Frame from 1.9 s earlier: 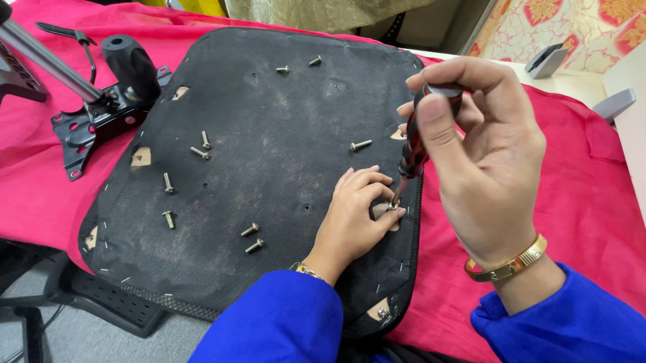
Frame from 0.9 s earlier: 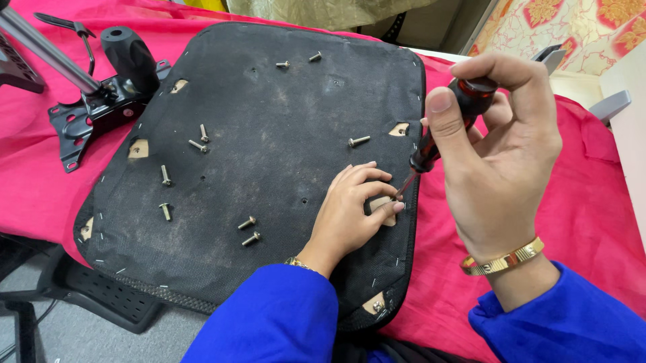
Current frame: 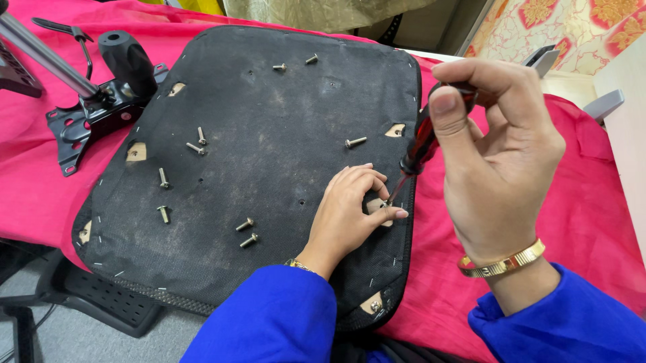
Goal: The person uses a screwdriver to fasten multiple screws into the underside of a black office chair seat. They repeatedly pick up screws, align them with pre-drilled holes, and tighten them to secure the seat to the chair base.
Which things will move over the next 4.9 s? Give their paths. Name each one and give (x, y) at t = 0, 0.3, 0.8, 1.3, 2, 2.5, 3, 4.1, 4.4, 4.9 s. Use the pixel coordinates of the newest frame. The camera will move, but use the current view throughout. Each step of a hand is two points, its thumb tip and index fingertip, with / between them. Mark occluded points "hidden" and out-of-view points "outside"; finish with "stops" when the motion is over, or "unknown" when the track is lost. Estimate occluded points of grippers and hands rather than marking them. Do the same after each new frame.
red and black screwdriver: (422, 146) (429, 147) (432, 149) (433, 146) (447, 136) (451, 139) (474, 120) (494, 242) (474, 258) (433, 276)
silver screw: (387, 206) (385, 206) (390, 205) (391, 203) (395, 200) (393, 201) (352, 170) (312, 193) stops
left hand: (404, 216)/(380, 196) (401, 216)/(388, 207) (400, 218)/(392, 204) (401, 213)/(391, 202) (400, 208)/(392, 198) (405, 215)/(386, 197) (363, 169)/(357, 166) (348, 216)/(349, 201) (373, 274)/(377, 261) (385, 296)/(386, 284)
right hand: (442, 87)/(450, 74) (454, 77)/(462, 72) (446, 85)/(466, 81) (461, 82)/(464, 83) (502, 83)/(490, 71) (484, 81)/(500, 65) (499, 84)/(552, 50) (518, 215)/(521, 174) (486, 236)/(492, 192) (441, 253)/(463, 226)

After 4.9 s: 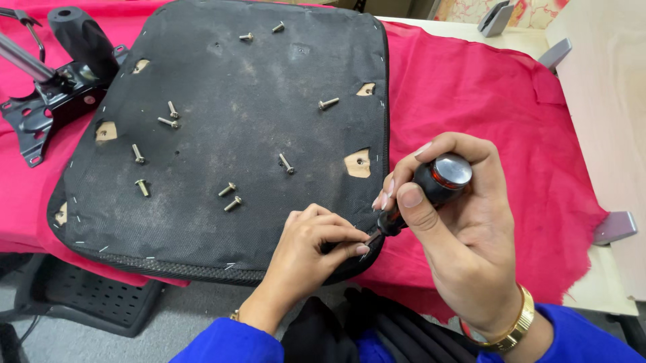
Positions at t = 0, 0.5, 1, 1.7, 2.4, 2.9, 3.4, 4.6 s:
red and black screwdriver: (401, 212) (382, 225) (377, 210) (341, 227) (385, 228) (392, 216) (417, 222) (408, 182)
left hand: (366, 251)/(366, 241) (370, 268)/(373, 225) (379, 241)/(392, 216) (363, 251)/(359, 204) (379, 257)/(377, 242) (376, 244)/(378, 238) (382, 252)/(379, 246) (388, 236)/(373, 230)
right hand: (406, 189)/(424, 161) (426, 128)/(403, 189) (378, 133)/(379, 196) (291, 214)/(331, 252) (350, 169)/(377, 229) (403, 168)/(457, 184) (434, 131)/(427, 197) (420, 84)/(410, 158)

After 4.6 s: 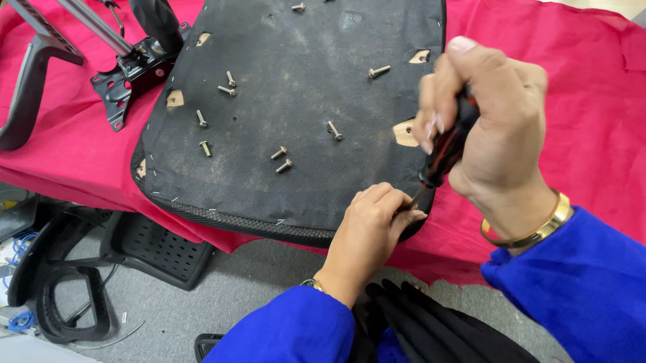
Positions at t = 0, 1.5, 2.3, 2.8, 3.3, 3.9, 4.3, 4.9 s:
red and black screwdriver: (447, 148) (470, 172) (428, 176) (411, 128) (421, 140) (432, 155) (427, 145) (429, 158)
silver screw: hidden (468, 216) (422, 207) (395, 189) (440, 221) (435, 226) hidden hidden
left hand: (423, 216)/(407, 209) (469, 110)/(464, 66) (483, 120)/(468, 87) (456, 109)/(474, 24) (500, 132)/(501, 55) (494, 129)/(500, 66) (488, 113)/(497, 58) (500, 128)/(473, 46)
right hand: (469, 39)/(451, 123) (511, 137)/(454, 117) (442, 169)/(424, 128) (427, 174)/(408, 120) (444, 200)/(444, 143) (446, 191)/(443, 137) (439, 189)/(435, 124) (469, 173)/(448, 126)

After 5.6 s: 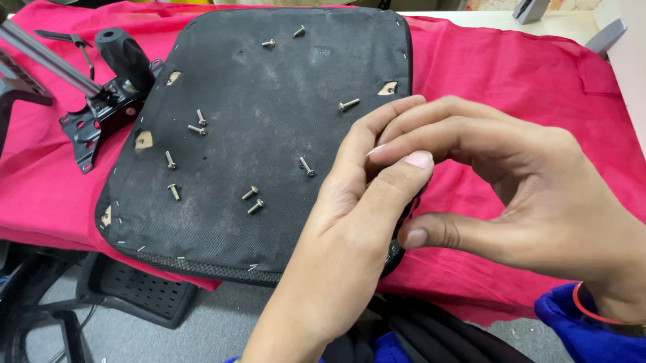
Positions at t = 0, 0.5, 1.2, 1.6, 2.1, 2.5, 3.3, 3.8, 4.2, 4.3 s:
red and black screwdriver: (406, 214) (376, 213) (379, 185) (393, 203) (370, 205) (353, 185) (370, 200) (392, 186) (410, 175) (416, 166)
silver screw: hidden (357, 257) (373, 272) (384, 280) (366, 267) (342, 256) (355, 265) hidden hidden hidden
left hand: (413, 159)/(417, 102) (387, 158)/(404, 109) (430, 167)/(390, 155) (419, 211)/(417, 142) (390, 179)/(372, 143) (392, 179)/(357, 142) (289, 50)/(362, 47) (384, 128)/(458, 81) (427, 117)/(446, 99) (431, 129)/(439, 100)
right hand: (414, 238)/(390, 159) (406, 185)/(385, 123) (335, 164)/(331, 140) (393, 180)/(382, 138) (324, 132)/(334, 85) (328, 162)/(346, 127) (374, 159)/(367, 84) (535, 64)/(503, 4) (438, 96)/(446, 30) (438, 101)/(445, 30)

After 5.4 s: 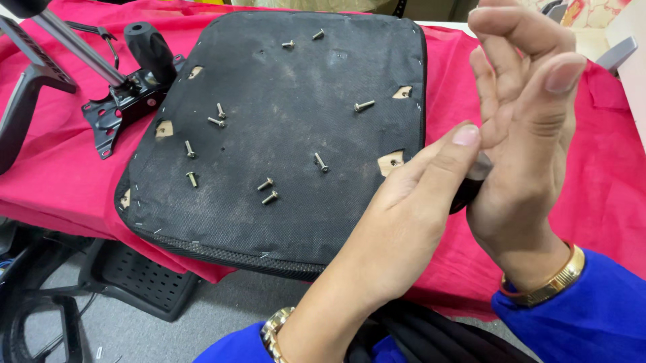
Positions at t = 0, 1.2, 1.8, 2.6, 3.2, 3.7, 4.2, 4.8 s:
red and black screwdriver: (464, 192) (399, 180) (441, 169) (421, 178) (422, 188) (418, 204) (416, 196) (407, 203)
silver screw: hidden (421, 248) (456, 239) (424, 243) (432, 250) (427, 250) (414, 250) (405, 251)
left hand: (457, 142)/(511, 148) (404, 93)/(445, 149) (323, 95)/(389, 125) (365, 166)/(354, 148) (361, 170)/(348, 146) (363, 171)/(351, 149) stops
right hand: (573, 97)/(490, 45) (385, 203)/(388, 133) (418, 186)/(412, 139) (413, 135)/(395, 116) (402, 167)/(397, 138) (404, 166)/(389, 162) (426, 144)/(406, 147) (398, 164)/(389, 151)

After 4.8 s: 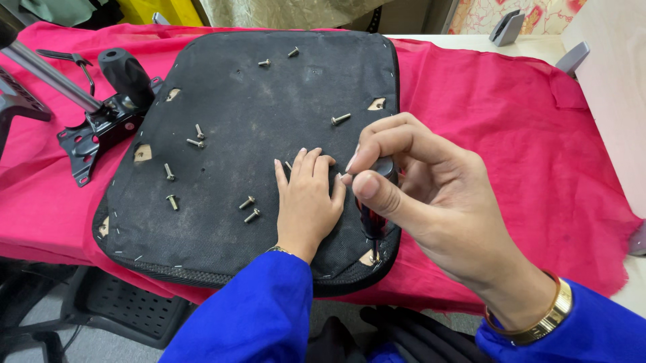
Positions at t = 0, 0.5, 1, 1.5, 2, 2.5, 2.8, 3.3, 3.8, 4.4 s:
red and black screwdriver: (374, 214) (363, 218) (357, 203) (355, 196) (366, 207) (377, 216) (363, 216) (359, 203) (373, 203) (365, 201)
silver screw: (376, 260) (370, 266) (364, 266) (355, 255) (377, 262) (388, 270) (377, 265) (360, 258) (359, 249) (357, 255)
left hand: (339, 179)/(329, 163) (315, 79)/(383, 89) (387, 145)/(397, 93) (376, 131)/(396, 86) (402, 135)/(422, 113) (405, 136)/(411, 124) (387, 138)/(396, 112) (385, 125)/(402, 150) (371, 153)/(406, 156) (392, 158)/(383, 143)
right hand: (362, 177)/(355, 165) (360, 174)/(352, 171) (336, 228)/(333, 154) (349, 195)/(358, 83) (370, 186)/(380, 82) (351, 213)/(344, 95) (341, 199)/(355, 123) (363, 174)/(383, 115) (362, 182)/(399, 128) (372, 190)/(374, 138)

